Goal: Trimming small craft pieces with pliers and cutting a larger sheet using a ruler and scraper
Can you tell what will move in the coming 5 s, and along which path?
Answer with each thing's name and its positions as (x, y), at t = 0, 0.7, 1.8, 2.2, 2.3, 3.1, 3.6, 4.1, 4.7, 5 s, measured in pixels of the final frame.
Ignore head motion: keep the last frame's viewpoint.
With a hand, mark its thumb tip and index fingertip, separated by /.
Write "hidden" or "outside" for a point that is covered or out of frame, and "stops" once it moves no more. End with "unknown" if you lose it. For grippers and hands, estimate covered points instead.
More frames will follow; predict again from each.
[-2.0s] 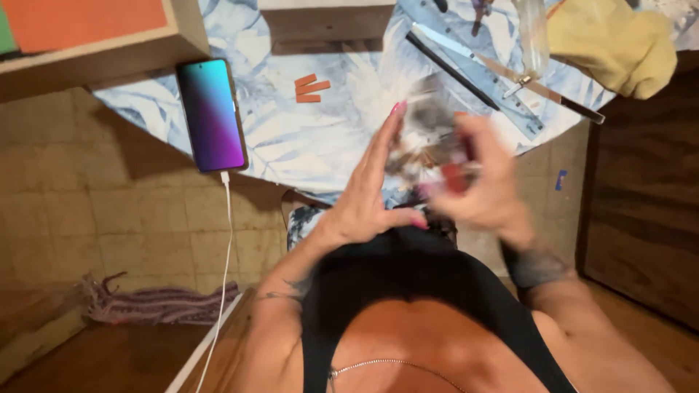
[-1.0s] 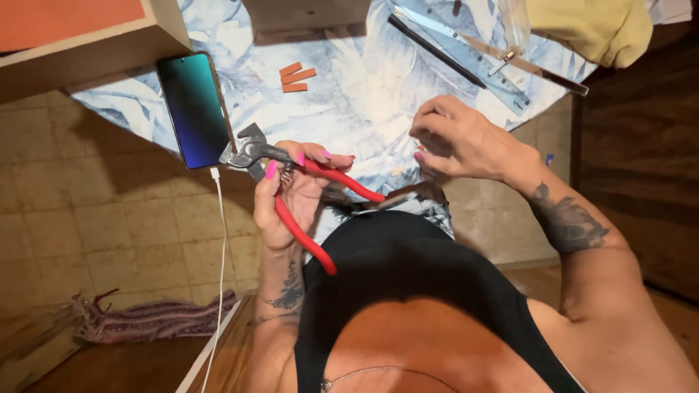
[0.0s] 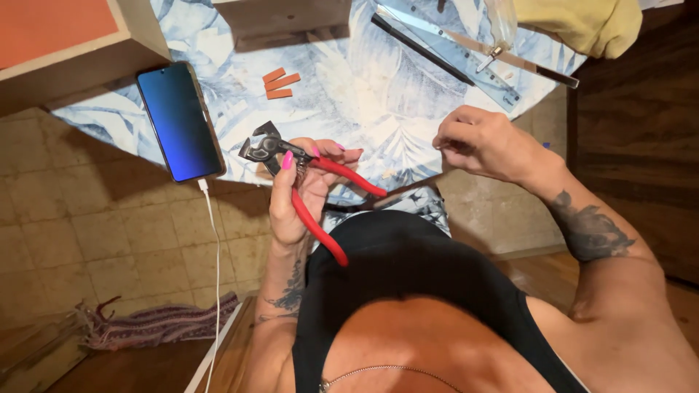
red-handled pliers: (297, 169) (310, 157) (496, 46) (530, 16) (529, 11) outside (504, 1) stops
large orange sheet: (55, 25) (55, 25) (55, 25) (55, 25) (55, 25) (55, 25) (49, 30) (3, 30) (375, 133) (345, 140)
clear plastic ruler: (448, 50) (448, 50) (448, 50) (448, 50) (448, 50) (448, 50) (448, 50) (448, 50) (448, 50) (427, 41)
black pen: (423, 50) (423, 50) (423, 50) (423, 50) (423, 50) (423, 50) (412, 53) (475, 58) (460, 76) (431, 63)
small orange strip: (274, 75) (274, 75) (274, 75) (269, 76) (266, 72) (232, 64) stops
small orange strip: (283, 82) (283, 82) (283, 82) (281, 77) (280, 73) (240, 68) stops
small orange strip: (280, 94) (280, 94) (280, 94) (277, 87) (276, 83) (241, 79) stops
left hand: (286, 160)/(312, 154) (307, 145)/(336, 144) (387, 164)/(339, 104) (340, 142)/(283, 87) (339, 137)/(282, 85) (305, 146)/(242, 84) outside outside (337, 139)/(331, 148) (315, 162)/(307, 171)
right hand: (445, 154)/(440, 145) outside (480, 94)/(518, 44) (507, 78)/(548, 20) (508, 75)/(546, 17) (482, 50)/(534, 5) (427, 73)/(442, 53) (472, 59)/(472, 56) (432, 67)/(446, 54) (434, 48)/(434, 47)

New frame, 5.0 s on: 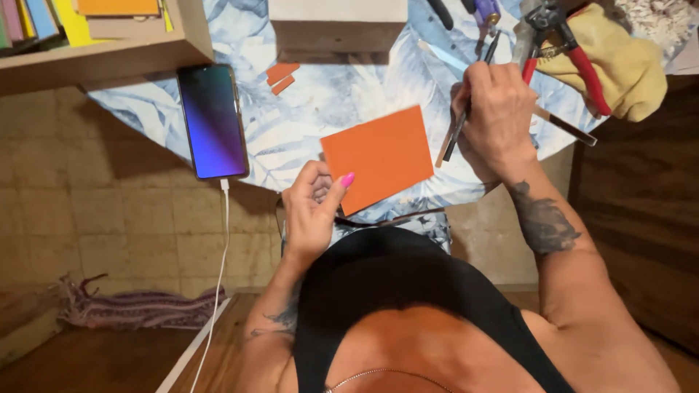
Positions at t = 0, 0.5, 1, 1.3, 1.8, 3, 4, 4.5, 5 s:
large orange sheet: (378, 159) (385, 154) (411, 154) stops
clear plastic ruler: (464, 74) (511, 86) (549, 98) (447, 144) (472, 152) (463, 148) stops
black pen: (471, 98) (514, 105) (604, 130) (497, 159) (502, 171) (523, 158) (457, 126) stops
left hand: (348, 177)/(339, 185) (357, 200)/(366, 208) (401, 239)/(403, 239) (416, 220)/(421, 204) (427, 223)/(422, 165) (428, 220)/(422, 163) (422, 211)/(418, 168) (418, 208)/(420, 167) (418, 207)/(418, 168)
right hand: (475, 84)/(476, 84) (503, 67)/(514, 71) (558, 89)/(598, 96) (460, 162)/(472, 147) (471, 162)/(475, 161) (519, 140)/(513, 110) (404, 127)/(403, 128) stops

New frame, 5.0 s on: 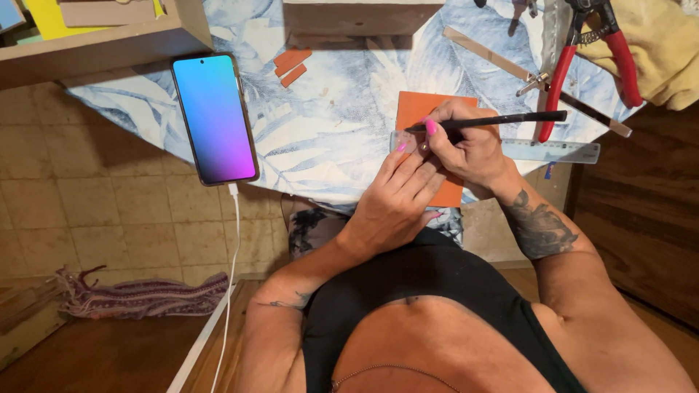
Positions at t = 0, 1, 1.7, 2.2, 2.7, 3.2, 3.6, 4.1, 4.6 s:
large orange sheet: (434, 150) (432, 141) (410, 143) stops
clear plastic ruler: (496, 148) (491, 133) (542, 104) (476, 108) (419, 147) (412, 144) (402, 130) stops
black pen: (486, 120) (528, 159) (582, 158) (521, 145) (454, 167) (514, 160) (506, 147) (501, 143) (500, 142)
left hand: (443, 208)/(446, 166) (455, 200)/(455, 197) (378, 190)/(375, 194) (391, 196)/(369, 180) (428, 202)/(428, 161) (427, 207)/(420, 162) (427, 201)/(411, 144) (428, 202)/(404, 141) (429, 203)/(405, 139)
right hand: (429, 122)/(428, 127) (513, 152)/(523, 129) (542, 134)/(570, 126) (486, 131)/(510, 110) (423, 160)/(433, 154) (481, 148)/(509, 148) (474, 134)/(499, 135) (470, 131)/(494, 130) (471, 130)/(492, 127)

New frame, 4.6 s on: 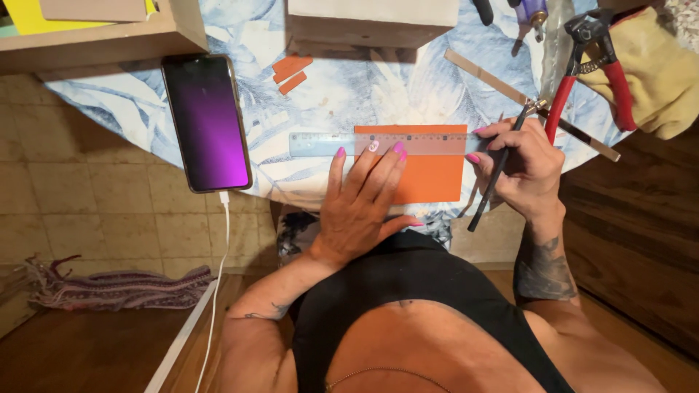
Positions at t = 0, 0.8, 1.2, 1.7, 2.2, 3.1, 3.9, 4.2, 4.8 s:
black pen: (498, 166) (499, 165) (499, 165) (499, 164) (498, 164) (497, 165) (523, 156) (449, 120) (425, 130)
left hand: (425, 224)/(404, 158) (425, 220)/(406, 156) (424, 219)/(406, 157) (423, 218)/(406, 156) (423, 216)/(406, 156) (424, 217)/(406, 156) (427, 226)/(401, 160) (420, 220)/(392, 174) (419, 220)/(397, 169)
right hand: (470, 152)/(491, 150) (471, 150)/(490, 147) (470, 149)/(489, 146) (469, 149)/(488, 147) (469, 150)/(489, 146) (470, 149)/(488, 145) (476, 140)/(475, 117) (391, 130)/(383, 126) (370, 134)/(364, 130)

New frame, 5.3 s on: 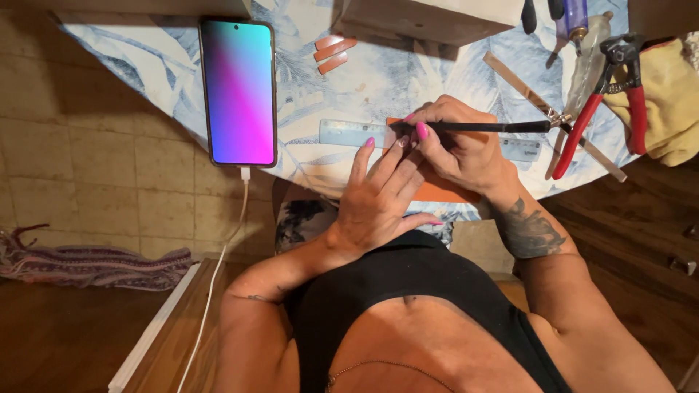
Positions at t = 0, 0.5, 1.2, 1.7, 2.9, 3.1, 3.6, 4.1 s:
clear plastic ruler: (429, 141) (429, 143) (431, 144) (431, 143) (458, 141) (458, 142) (467, 150) (473, 177)
black pen: (470, 127) (466, 128) (470, 129) (479, 125) (570, 139) (579, 141) (591, 172) (558, 192)
left hand: (440, 218)/(427, 164) (442, 217)/(427, 163) (442, 217)/(426, 163) (444, 218)/(425, 166) (458, 225)/(442, 155) (458, 224)/(441, 155) (466, 231)/(439, 160) (457, 229)/(455, 176)
right hand: (415, 123)/(406, 119) (413, 126)/(404, 121) (414, 125)/(407, 122) (424, 123)/(416, 123) (511, 129)/(502, 128) (520, 130)/(512, 130) (559, 150)/(537, 141) (517, 182)/(532, 157)

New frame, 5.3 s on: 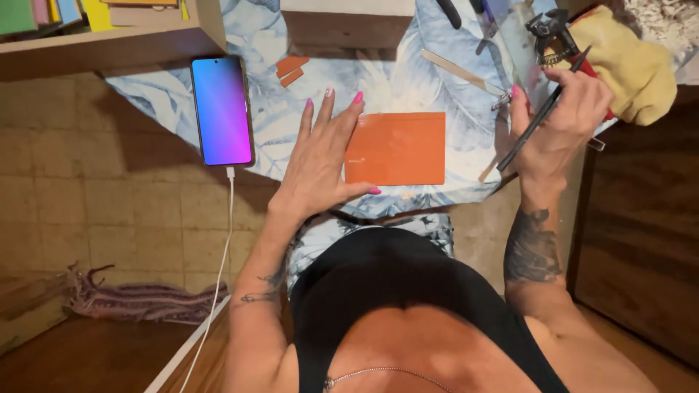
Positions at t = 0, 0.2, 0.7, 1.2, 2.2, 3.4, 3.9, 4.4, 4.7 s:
clear plastic ruler: (513, 44) (503, 46) (503, 46) (503, 46) (503, 46) (503, 46) (479, 57) (465, 63) (437, 60)
black pen: (544, 109) (518, 146) (444, 173) (481, 48) (436, 49) stops
left hand: (386, 191)/(361, 103) (391, 187)/(346, 108) (391, 229)/(363, 169) (399, 235)/(406, 208) (390, 177)/(358, 115) (395, 172)/(354, 108) (394, 170)/(355, 111) (405, 181)/(358, 106) (415, 176)/(374, 97)
right hand: (521, 86)/(551, 72) (499, 112)/(506, 106) (421, 148)/(421, 142) (464, 68)/(486, 81) (565, 15)/(568, 18) (527, 13)/outside unknown

